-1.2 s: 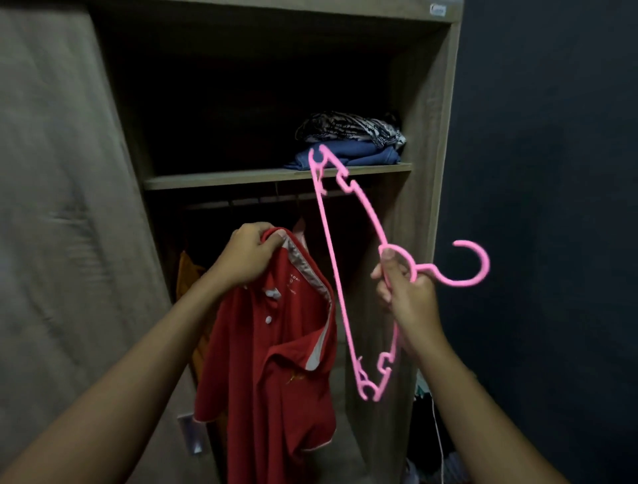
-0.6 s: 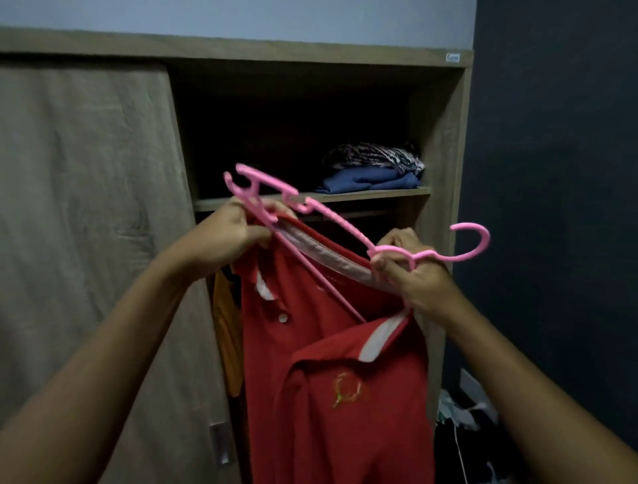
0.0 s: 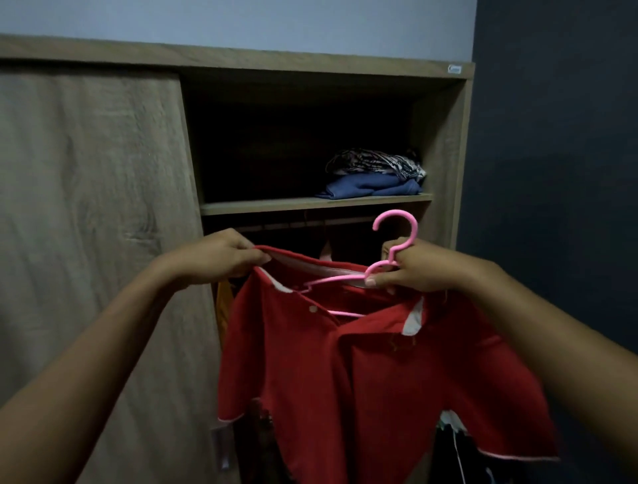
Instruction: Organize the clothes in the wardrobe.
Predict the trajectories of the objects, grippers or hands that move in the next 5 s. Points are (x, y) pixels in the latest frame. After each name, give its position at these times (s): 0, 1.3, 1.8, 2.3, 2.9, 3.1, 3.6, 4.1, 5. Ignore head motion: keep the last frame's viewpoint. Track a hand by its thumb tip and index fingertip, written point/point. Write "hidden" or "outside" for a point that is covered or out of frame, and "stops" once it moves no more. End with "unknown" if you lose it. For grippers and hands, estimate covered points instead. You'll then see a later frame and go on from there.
red polo shirt: (369, 384) (350, 379) (321, 372) (379, 400) (436, 364) (409, 340) (381, 314) (390, 323) (383, 322)
pink plastic hanger: (377, 274) (334, 256) (307, 248) (337, 286) (395, 267) (386, 256) (376, 239) (374, 242) hidden
left hand: (269, 256)/(249, 276) (299, 237)/(283, 244) (280, 254)/(272, 265) (304, 275)/(298, 274) (343, 274)/(335, 281) (342, 270)/(334, 272) (342, 278)/(332, 273) (345, 278)/(333, 272) (214, 305)/(198, 287)
right hand: (367, 282)/(387, 280) (315, 184)/(320, 195) (365, 237)/(365, 246) (395, 277)/(413, 285) (418, 266)/(425, 277) (404, 262)/(405, 274) (385, 255)/(386, 262) (383, 256)/(385, 265) (245, 363)/(259, 370)

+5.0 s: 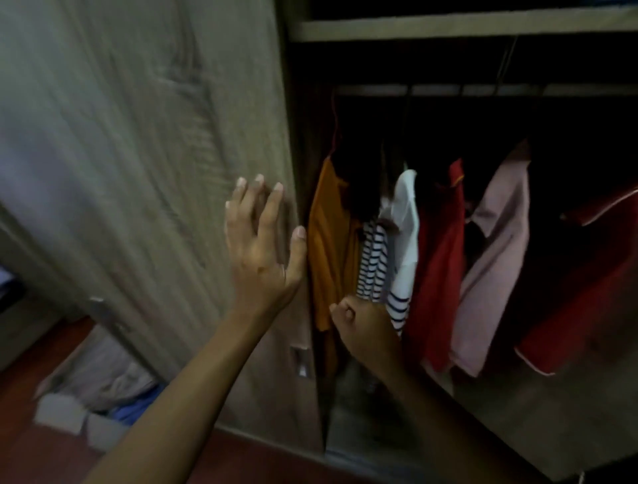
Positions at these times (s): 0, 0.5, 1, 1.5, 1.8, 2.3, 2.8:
wooden sliding wardrobe door: (174, 190) (184, 232) (204, 231) (331, 250) (428, 262) (553, 276) (592, 279)
left hand: (295, 223)/(274, 188) (253, 234)/(229, 202) (284, 241)/(258, 206) (425, 267)/(411, 225) (540, 285)/(532, 242) outside outside
right hand: (333, 304)/(349, 322) (296, 357)/(304, 378) (318, 362)/(327, 385) (417, 387)/(422, 408) (489, 401)/(494, 424) (575, 419)/(573, 443) (601, 426)/(604, 452)

